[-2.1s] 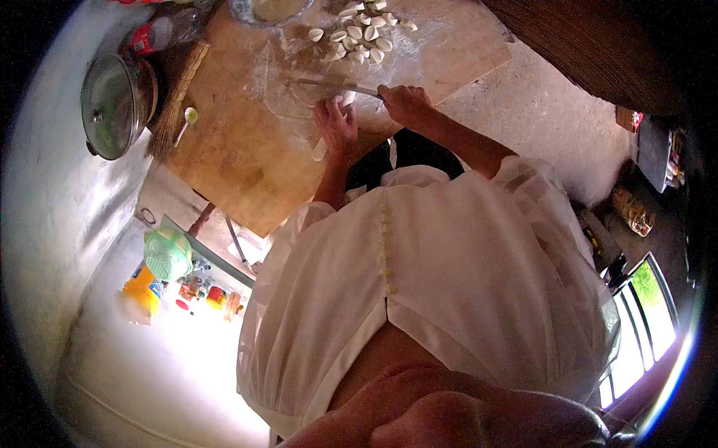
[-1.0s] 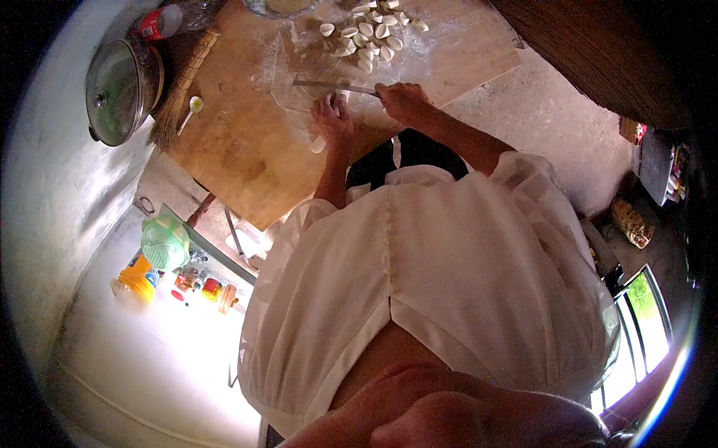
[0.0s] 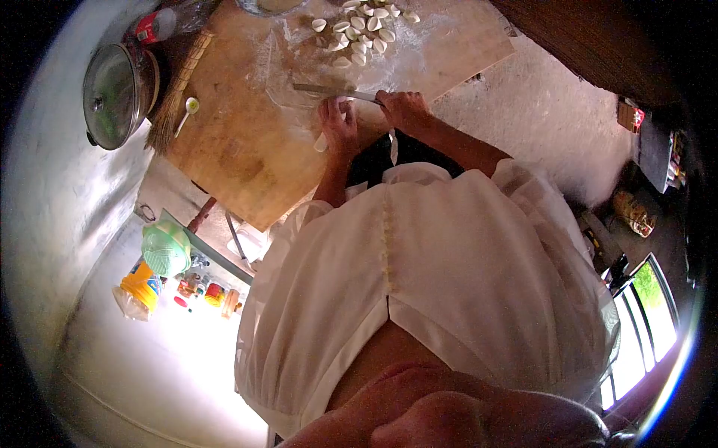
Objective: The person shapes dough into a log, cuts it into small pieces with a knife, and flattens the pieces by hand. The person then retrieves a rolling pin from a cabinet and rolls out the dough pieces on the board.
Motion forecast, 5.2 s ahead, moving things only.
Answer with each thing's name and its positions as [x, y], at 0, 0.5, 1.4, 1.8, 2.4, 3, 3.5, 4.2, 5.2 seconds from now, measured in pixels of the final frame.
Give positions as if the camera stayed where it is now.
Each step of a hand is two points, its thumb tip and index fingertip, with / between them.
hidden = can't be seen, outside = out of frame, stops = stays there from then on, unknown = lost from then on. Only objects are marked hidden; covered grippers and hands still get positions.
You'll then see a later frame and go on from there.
metal cleaver knife: [340, 92] [343, 81] [327, 90] [341, 85] [334, 102] [341, 80] [324, 104] [327, 95] [310, 108]
dough log: [333, 122] [332, 119] [325, 120] [335, 119] [331, 126] [326, 117] [322, 124] [322, 120] [309, 128]
left hand: [351, 105]/[345, 99] [344, 110]/[334, 100] [335, 106]/[325, 102] [344, 117]/[340, 113] [346, 115]/[338, 109] [332, 117]/[321, 109] [329, 118]/[320, 111] [331, 121]/[316, 113] [315, 118]/[308, 116]
right hand: [381, 106]/[382, 100] [375, 96]/[379, 93] [367, 104]/[368, 98] [369, 106]/[375, 102] [373, 117]/[375, 112] [368, 107]/[371, 103] [359, 120]/[363, 114] [353, 110]/[360, 105] [351, 121]/[353, 114]

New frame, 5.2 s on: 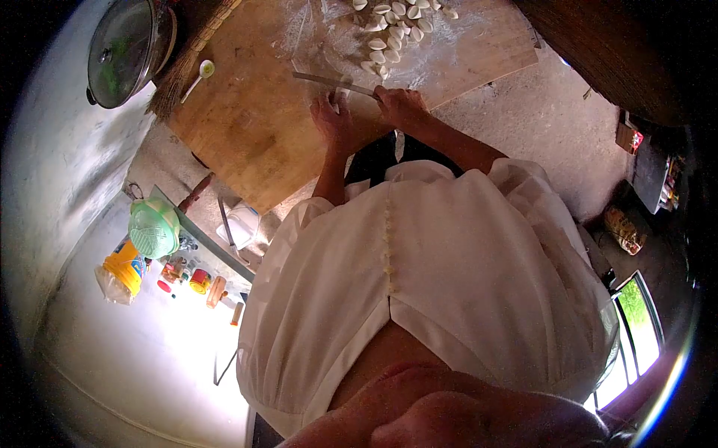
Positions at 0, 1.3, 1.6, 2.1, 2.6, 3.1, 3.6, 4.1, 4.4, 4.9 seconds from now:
metal cleaver knife: [338, 84] [364, 72] [362, 72] [363, 72] [371, 63] [355, 77] [352, 73] [358, 86] [354, 84] [353, 84]
dough log: [334, 105] [360, 89] [361, 90] [360, 91] [353, 86] [347, 95] [347, 95] [361, 95] [356, 101] [354, 101]
left hand: [342, 96]/[334, 93] [371, 84]/[365, 79] [372, 86]/[366, 77] [370, 87]/[364, 77] [357, 90]/[348, 84] [353, 88]/[343, 84] [352, 89]/[345, 85] [363, 98]/[358, 93] stops
right hand: [380, 104]/[382, 97] [402, 91]/[403, 87] [402, 90]/[403, 85] [406, 90]/[407, 87] [397, 82]/[402, 80] [396, 96]/[395, 89] [392, 92]/[394, 86] [391, 99]/[393, 95] stops

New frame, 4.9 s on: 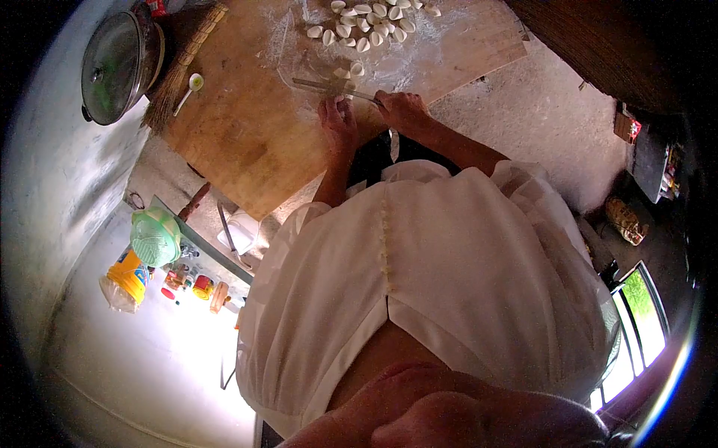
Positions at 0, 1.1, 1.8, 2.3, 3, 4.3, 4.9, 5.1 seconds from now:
metal cleaver knife: [338, 90] [331, 93] [331, 91] [339, 104] [335, 96] [331, 103] [472, 19] [491, 7]
left hand: [348, 103]/[342, 97] [335, 102]/[326, 99] [336, 106]/[328, 101] [346, 113]/[337, 110] [347, 115]/[336, 111] [334, 113]/[324, 108] [321, 106]/[314, 101] [308, 66]/[302, 61]
right hand: [376, 107]/[380, 101] [367, 109]/[371, 102] [369, 108]/[371, 101] [372, 118]/[375, 111] [372, 114]/[372, 105] [361, 117]/[362, 109] [472, 56]/[475, 51] [492, 44]/[500, 31]

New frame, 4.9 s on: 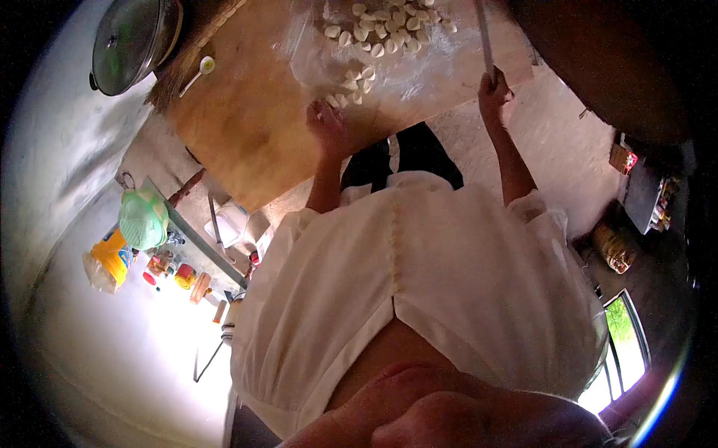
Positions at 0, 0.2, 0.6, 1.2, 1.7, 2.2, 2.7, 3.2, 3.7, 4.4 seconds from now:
metal cleaver knife: [486, 39] [506, 29] [508, 35] [493, 26] stops
bunch of small dough pieces: [384, 36] [384, 36] [384, 36] [384, 36] [384, 36] [384, 36] [384, 36] [384, 36] [380, 28] [388, 17]
left hand: [328, 105]/[322, 99] [321, 64]/[315, 58] [350, 66]/[342, 61] outside [375, 12]/[377, 9] [354, 49]/[357, 45] outside outside [408, 44]/[401, 23] [370, 37]/[363, 15]
right hand: [482, 74]/[486, 69] [502, 65]/[512, 54] [497, 61]/[507, 48] [489, 55]/[498, 44] [500, 56]/[504, 48] [489, 69]/[489, 60] [479, 63]/[480, 56] [489, 50]/[489, 44] [411, 34]/[404, 18] [403, 26]/[387, 6]

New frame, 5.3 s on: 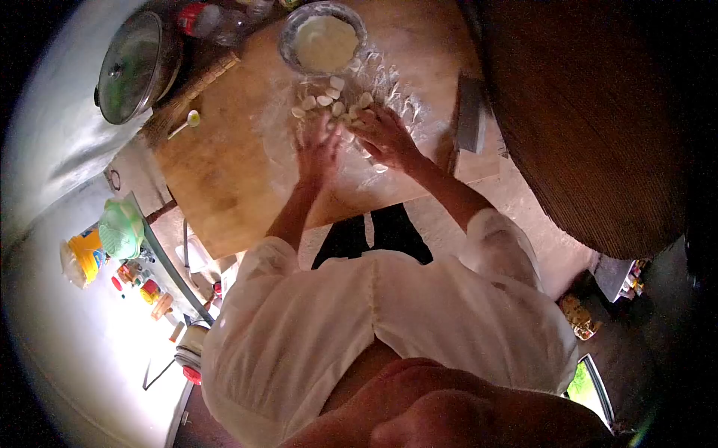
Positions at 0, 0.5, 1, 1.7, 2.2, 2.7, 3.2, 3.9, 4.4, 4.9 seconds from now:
bunch of small dough pieces: [342, 118] [357, 117] [342, 121] [361, 120] [360, 102] [357, 94] [351, 100] [351, 123] [341, 134] [361, 92]
left hand: [340, 139]/[341, 121] [344, 143]/[348, 124] [341, 149]/[338, 127] [340, 153]/[341, 134] [379, 159]/[381, 142] [347, 123]/[344, 100] [321, 123]/[319, 103] [336, 98]/[335, 79] [357, 131]/[355, 108] [334, 123]/[337, 101]
right hand: [364, 141]/[352, 126] [372, 135]/[359, 116] [360, 135]/[346, 121] [369, 158]/[360, 143] [389, 127]/[387, 113] [387, 110]/[386, 93] [387, 111]/[384, 92] [352, 93]/[341, 80] [369, 125]/[360, 109] [397, 101]/[396, 82]

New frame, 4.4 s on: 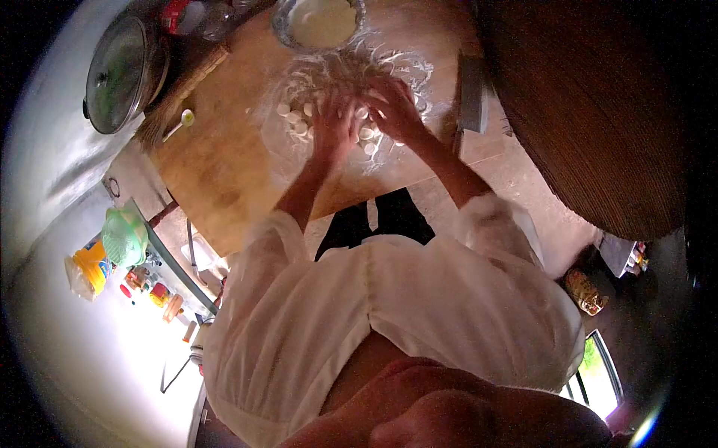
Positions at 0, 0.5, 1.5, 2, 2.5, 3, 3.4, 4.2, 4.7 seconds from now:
bunch of small dough pieces: [342, 121] [360, 77] [360, 89] [358, 106] [369, 80] [365, 92] [357, 86] [345, 81] [353, 82]
left hand: [358, 117]/[354, 93] [334, 110]/[336, 88] [367, 109]/[366, 88] [357, 101]/[353, 83] [330, 84]/[321, 62] [315, 92]/[311, 73] [353, 132]/[361, 114] [333, 136]/[312, 123] [318, 151]/[309, 138]
right hand: [370, 110]/[360, 94] [398, 84]/[396, 65] [362, 72]/[355, 56] [357, 88]/[349, 70] [409, 67]/[410, 51] [389, 50]/[389, 33] [382, 125]/[368, 112] [389, 115]/[380, 101] [331, 138]/[331, 120]

